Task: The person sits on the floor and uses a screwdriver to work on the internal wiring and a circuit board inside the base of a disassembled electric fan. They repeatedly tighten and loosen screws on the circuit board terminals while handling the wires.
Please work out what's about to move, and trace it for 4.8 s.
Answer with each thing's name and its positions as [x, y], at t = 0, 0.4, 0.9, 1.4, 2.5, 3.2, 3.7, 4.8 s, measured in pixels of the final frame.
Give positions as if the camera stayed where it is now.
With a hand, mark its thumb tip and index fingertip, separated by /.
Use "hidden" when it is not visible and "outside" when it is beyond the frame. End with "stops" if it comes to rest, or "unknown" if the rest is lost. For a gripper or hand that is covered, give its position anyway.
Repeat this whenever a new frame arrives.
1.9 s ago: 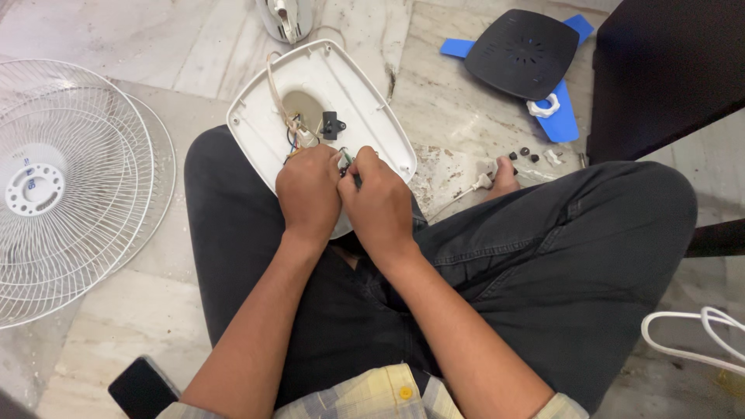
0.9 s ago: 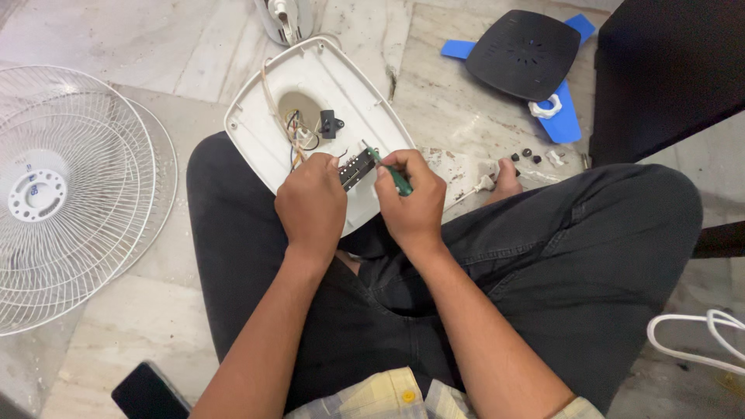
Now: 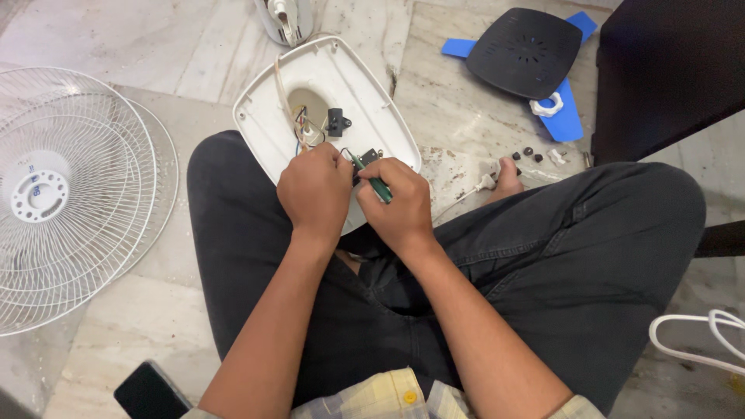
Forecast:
green-handled screwdriver: [374, 182] [370, 178] [367, 182] [365, 181] [362, 181] [359, 183] stops
right hand: [366, 181]/[367, 173] [361, 177]/[364, 170] [359, 180]/[360, 172] [357, 181]/[357, 173] [347, 177]/[348, 162] [348, 182]/[344, 164] stops

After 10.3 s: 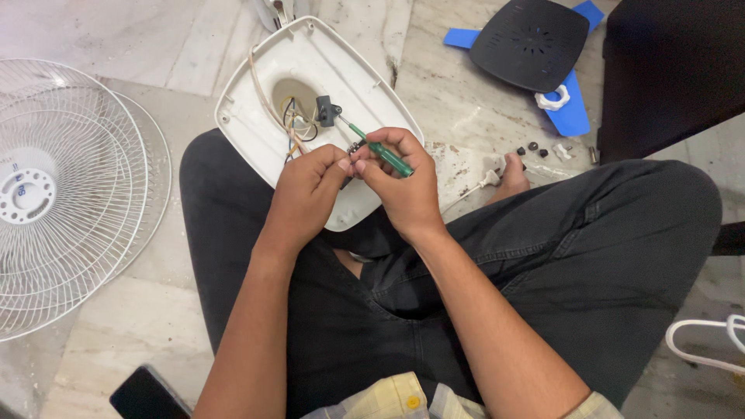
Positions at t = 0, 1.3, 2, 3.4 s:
white plastic fan base: [319, 119] [334, 121] [336, 131] outside
green-handled screwdriver: [378, 149] [385, 167] [434, 147] outside
left hand: [348, 160]/[350, 175] [324, 153]/[333, 132] [297, 137]/[293, 121] outside
right hand: [359, 161]/[366, 140] [368, 162]/[375, 151] [416, 151]/[423, 129] outside

